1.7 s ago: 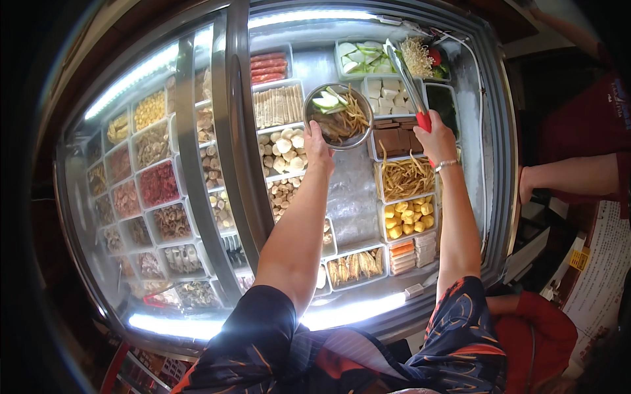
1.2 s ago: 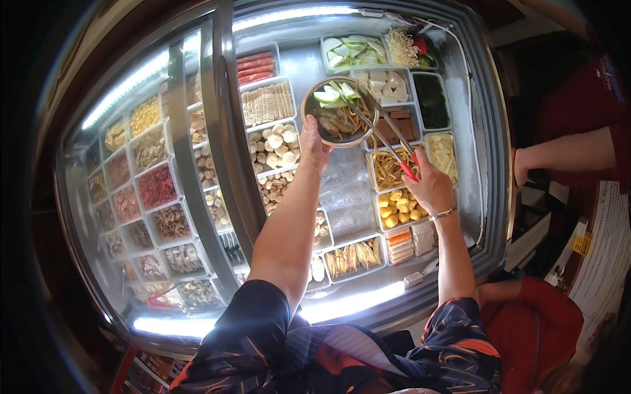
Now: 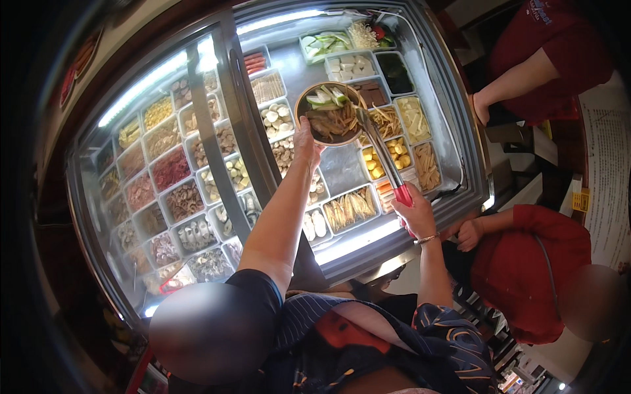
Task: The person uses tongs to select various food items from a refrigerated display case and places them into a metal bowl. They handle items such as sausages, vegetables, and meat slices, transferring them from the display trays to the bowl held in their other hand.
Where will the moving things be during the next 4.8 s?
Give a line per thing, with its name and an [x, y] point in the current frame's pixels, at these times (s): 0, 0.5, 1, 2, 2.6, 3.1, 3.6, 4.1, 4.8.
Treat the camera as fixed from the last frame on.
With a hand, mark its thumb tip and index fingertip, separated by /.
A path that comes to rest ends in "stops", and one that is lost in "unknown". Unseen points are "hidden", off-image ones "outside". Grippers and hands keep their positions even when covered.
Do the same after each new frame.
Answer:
metal bowl of food: [330, 113] [307, 121] [251, 143] [189, 192] [151, 254] [158, 239] [151, 238] [119, 285] [98, 303]
red-handled tongs: [385, 163] [381, 178] [336, 214] [370, 180] [359, 132] [387, 139] [386, 146] [169, 270] [125, 334]
left hand: [304, 116]/[313, 115] [264, 131]/[282, 121] [215, 164]/[235, 148] [160, 219]/[178, 199] [137, 284]/[145, 262] [141, 267]/[150, 245] [134, 268]/[142, 244] [114, 304]/[118, 288] [98, 320]/[99, 306]
right hand: [393, 203]/[402, 183] [394, 235]/[408, 208] [362, 279]/[373, 252] [365, 215]/[374, 200] [359, 150]/[369, 146] [385, 159]/[394, 157] [376, 171]/[388, 172] [208, 309]/[199, 287] [145, 347]/[130, 335]

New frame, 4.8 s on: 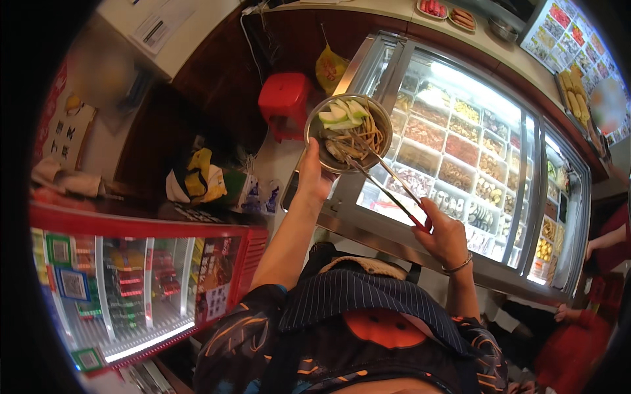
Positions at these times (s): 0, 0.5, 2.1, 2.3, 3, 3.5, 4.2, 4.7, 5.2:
metal bowl of food: [348, 133] [334, 112] [523, 150] [519, 143] [448, 112] [359, 80] [334, 61] [363, 46] [386, 11]
red-handled tongs: [391, 192] [374, 160] [548, 180] [564, 178] [488, 148] [426, 107] [365, 95] [392, 111] [405, 104]
pale green gourd slices: hidden hidden [552, 168] [571, 156] [463, 102] [375, 67] [348, 51] [379, 41] [400, 13]
left hand: [311, 138]/[328, 136] [307, 109]/[326, 113] [509, 134]/[508, 139] [502, 129]/[504, 135] [419, 98]/[427, 105] [327, 77]/[345, 82] [317, 66]/[327, 67] [344, 46]/[354, 50] [373, 14]/[381, 15]
right hand: [418, 227]/[424, 201] [377, 210]/[395, 191] [543, 189]/[543, 190] [558, 187]/[559, 187] [499, 180]/[507, 159] [428, 157]/[444, 139] [347, 132]/[369, 123] [361, 141]/[385, 142] [368, 116]/[393, 128]

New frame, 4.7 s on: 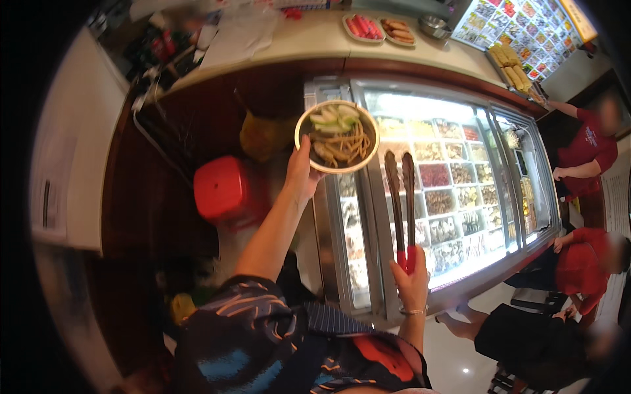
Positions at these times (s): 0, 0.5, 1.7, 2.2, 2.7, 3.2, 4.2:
metal bowl of food: [337, 136] [340, 67] outside stops
red-handled tongs: [403, 212] [408, 193] [413, 86] [248, 14] [186, 17] [166, 43] outside
clear plastic bag: [242, 28] [242, 28] [242, 28] [242, 28] [211, 37] [176, 59] [168, 36]
pale green gourd slices: [347, 116] [353, 59] hidden hidden hidden hidden hidden
left hand: [306, 139]/[316, 137] [320, 71]/[326, 67] [381, 12]/[384, 16] [262, 21]/[262, 22] [200, 24]/[198, 22] [171, 49]/[165, 47] [192, 6]/[182, 4]
right hand: [393, 264]/[411, 248] [384, 230]/[407, 225] [383, 96]/[403, 102] [283, 37]/[289, 26] [206, 31]/[203, 24] [259, 39]/[258, 38] [353, 178]/[373, 169]

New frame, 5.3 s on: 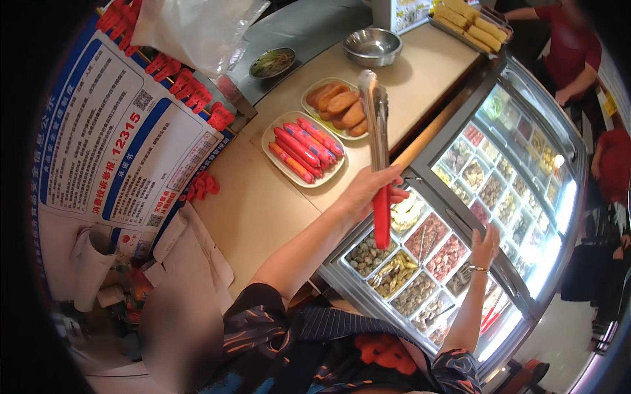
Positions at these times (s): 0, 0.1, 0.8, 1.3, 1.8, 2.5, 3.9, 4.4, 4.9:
metal bowl of food: [272, 63] [272, 63] [270, 67] [304, 48] [397, 201] [393, 244] [388, 244] stops
red-handled tongs: [378, 158] [372, 134] [445, 188] [448, 211] [462, 296] [475, 307] [472, 282] stops
small steel tongs: [426, 239] [426, 239] [426, 239] [426, 239] [426, 239] [426, 239] [428, 256] [418, 253] [416, 255]
sliding glass freezer lid: [493, 192] [499, 213] stops
left hand: [395, 166]/[395, 177] [406, 154]/[404, 162] [268, 72]/[264, 80] [283, 67]/[282, 60] [361, 207]/[367, 195] [371, 258]/[372, 242] [368, 257]/[369, 244] stops
right hand: [469, 235]/[479, 222] [442, 216]/[453, 194] [440, 259]/[451, 248] [443, 271]/[446, 261] [430, 321]/[447, 308] [451, 325]/[466, 326] [429, 264]/[436, 264] [423, 260]/[424, 260] [421, 261]/[422, 261]

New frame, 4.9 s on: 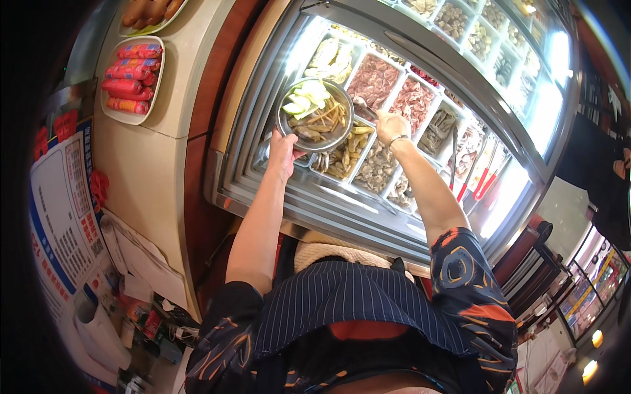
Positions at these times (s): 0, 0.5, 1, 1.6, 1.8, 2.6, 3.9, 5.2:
metal bowl of food: [314, 114] [316, 113] [324, 108] [331, 108] [335, 109] [313, 118] [328, 113] [301, 133]
small steel tongs: [368, 114] [385, 107] [396, 110] [377, 121] [361, 126] hidden [369, 141] [406, 171]
portion of raw meat slices: [359, 103] [369, 90] [382, 91] [356, 109] [342, 120] [323, 129] [338, 125] [312, 148]
left hand: [297, 138]/[292, 121] [301, 136]/[295, 119] [304, 122]/[302, 116] [309, 119]/[313, 115] [312, 119]/[315, 115] [291, 131]/[292, 125] [305, 127]/[308, 120] [277, 154]/[279, 142]
right hand: [379, 120]/[380, 119] [392, 121]/[390, 115] [405, 124]/[404, 115] [395, 137]/[394, 125] [381, 139]/[382, 128] [386, 118]/[388, 118] [386, 161]/[390, 146] [405, 180]/[410, 166]

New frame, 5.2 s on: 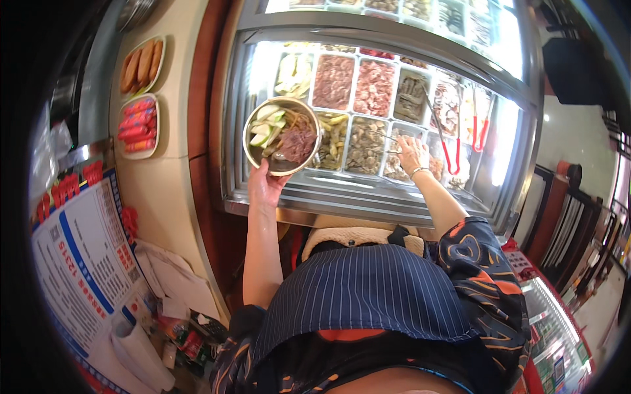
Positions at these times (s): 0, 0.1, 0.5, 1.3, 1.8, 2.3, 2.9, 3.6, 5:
metal bowl of food: [282, 136] [284, 135] [285, 129] [111, 95] [89, 115] [90, 127] stops
red-handled tongs: [444, 133] [444, 133] [444, 125] [453, 126] [436, 134] [248, 166] [203, 337] [192, 337] [165, 355]
white paper pad: [182, 288] [182, 288] [182, 288] [182, 288] [182, 288] [182, 288] [182, 288] [187, 240] [165, 323]
black pen: hidden hidden hidden hidden hidden hidden hidden [180, 310] [142, 339]
portion of raw meat slices: [295, 146] [297, 144] [301, 140] [118, 90] hidden hidden hidden hidden hidden
left hand: [265, 157]/[266, 149] [267, 157]/[269, 148] [264, 156]/[266, 145] [109, 114]/[111, 107] [96, 106]/[97, 104] [232, 248]/[228, 234] [214, 320]/[210, 312] [205, 323]/[202, 317] [164, 336]/[159, 335]
right hand: [401, 156]/[400, 141] [401, 157]/[401, 142] [443, 140]/[458, 126] [448, 160]/[464, 147] [443, 165]/[454, 144] [297, 180]/[282, 144] [165, 267]/[150, 264] [142, 216]/[133, 217] [131, 323]/[133, 319]

